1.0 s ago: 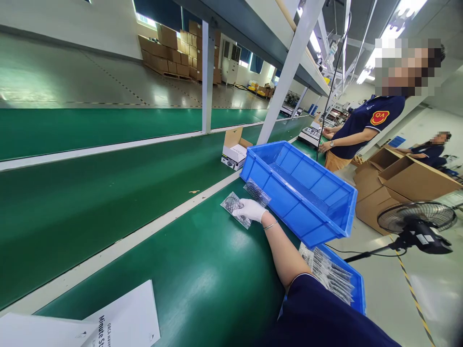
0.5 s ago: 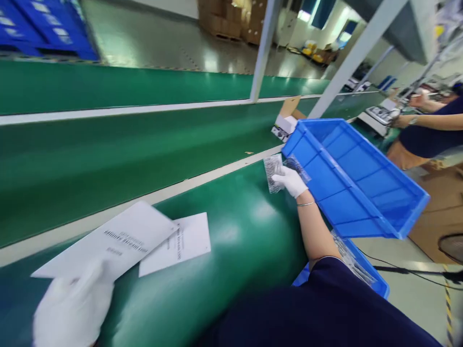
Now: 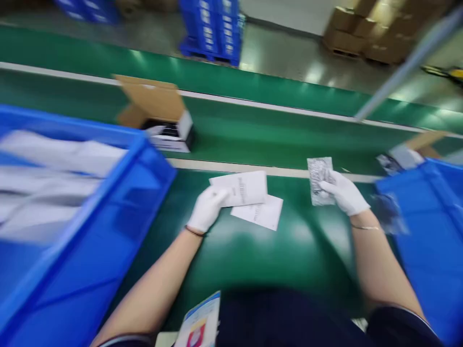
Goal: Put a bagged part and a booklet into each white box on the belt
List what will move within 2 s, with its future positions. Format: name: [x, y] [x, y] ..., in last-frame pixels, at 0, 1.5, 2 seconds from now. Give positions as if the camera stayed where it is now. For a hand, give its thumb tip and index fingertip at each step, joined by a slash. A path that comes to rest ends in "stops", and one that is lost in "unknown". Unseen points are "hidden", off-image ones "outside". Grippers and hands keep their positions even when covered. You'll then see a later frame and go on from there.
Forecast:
bagged part: [320, 181] [188, 137] hidden
white booklet: hidden [231, 179] [216, 126]
right hand: [316, 182]/[314, 174] [202, 159]/[196, 150] [213, 137]/[212, 129]

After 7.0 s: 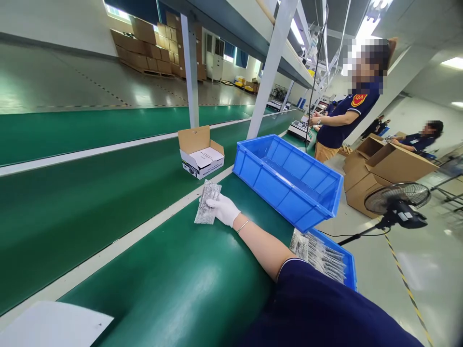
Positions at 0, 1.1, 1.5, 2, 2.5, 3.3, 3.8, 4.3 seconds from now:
bagged part: [208, 202] [204, 204] [199, 210] [148, 242] [12, 325] hidden hidden hidden
white booklet: hidden outside outside [108, 325] [75, 337] outside outside outside
right hand: [207, 202]/[206, 193] [206, 204]/[204, 196] [204, 217]/[209, 217] unknown

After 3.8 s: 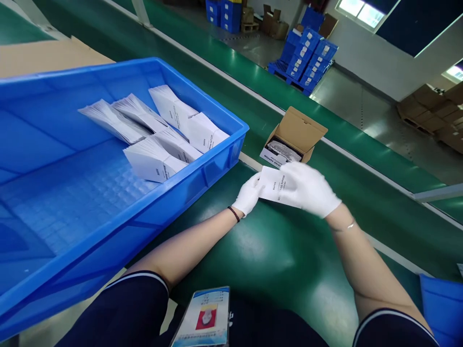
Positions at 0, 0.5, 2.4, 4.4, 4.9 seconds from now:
white booklet: [279, 186] [303, 153] outside stops
stack of white booklets: [152, 160] [152, 160] hidden [296, 268] [307, 235]
left hand: [267, 183]/[268, 173] [274, 189]/[276, 184] unknown
right hand: [278, 187]/[277, 172] [288, 159]/[290, 150] [280, 244]/[276, 225] [350, 215]/[338, 205] [310, 248]/[309, 222]

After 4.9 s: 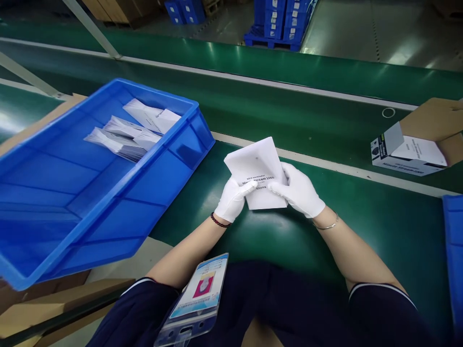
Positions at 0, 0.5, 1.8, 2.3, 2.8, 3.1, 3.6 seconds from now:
stack of white booklets: [257, 173] [266, 166] [269, 177] stops
left hand: [257, 180]/[253, 163] [270, 198]/[267, 168] unknown
right hand: [267, 185]/[270, 166] [277, 176]/[275, 165] [391, 215]/[402, 204] unknown

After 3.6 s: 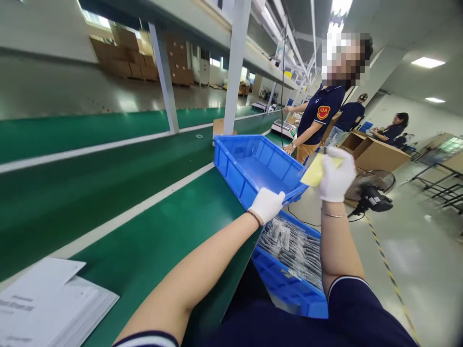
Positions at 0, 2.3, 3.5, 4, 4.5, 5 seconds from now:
empty blue crate: [259, 171] outside hidden [351, 278] stops
blue crate of bagged parts: [293, 255] [293, 255] [293, 255] [292, 241] [288, 237] [295, 252]
left hand: [280, 204]/[278, 199] [274, 238]/[266, 214] [271, 232]/[278, 217] [266, 251]/[259, 242] [254, 237]/[253, 238] [262, 229]/[261, 230]
right hand: [322, 159]/[324, 152] [424, 344]/[421, 346] unknown

